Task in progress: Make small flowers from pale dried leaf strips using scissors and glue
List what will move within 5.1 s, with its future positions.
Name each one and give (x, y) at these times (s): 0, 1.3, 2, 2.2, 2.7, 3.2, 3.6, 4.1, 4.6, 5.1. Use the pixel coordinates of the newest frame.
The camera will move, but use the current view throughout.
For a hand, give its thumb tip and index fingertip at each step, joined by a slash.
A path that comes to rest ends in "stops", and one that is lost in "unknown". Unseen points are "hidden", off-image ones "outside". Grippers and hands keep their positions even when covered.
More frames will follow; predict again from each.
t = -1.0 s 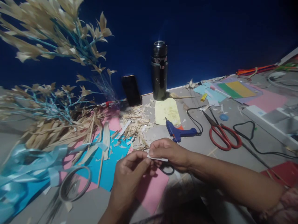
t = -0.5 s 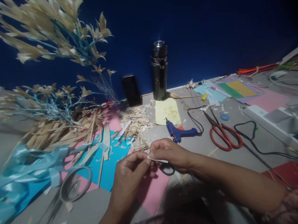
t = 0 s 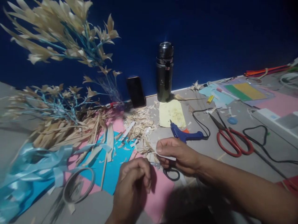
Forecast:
small pale strip: (166, 157) (162, 164) (161, 164) (162, 165) (162, 164) (160, 168) (161, 165) (160, 166) (161, 167) (151, 161)
left hand: (147, 168)/(149, 181) (155, 161)/(155, 163) (156, 161)/(155, 166) (156, 160)/(156, 166) (156, 160)/(156, 168) (154, 162)/(153, 171) (157, 165)/(155, 170) (155, 163)/(154, 170) (154, 163)/(153, 173) (145, 159)/(141, 167)
right hand: (155, 151)/(161, 156) (151, 158)/(158, 160) (149, 160)/(159, 162) (150, 160)/(160, 162) (151, 160)/(160, 163) (149, 163)/(157, 165) (151, 159)/(159, 164) (150, 162)/(159, 164) (150, 163)/(158, 165) (155, 145)/(154, 159)

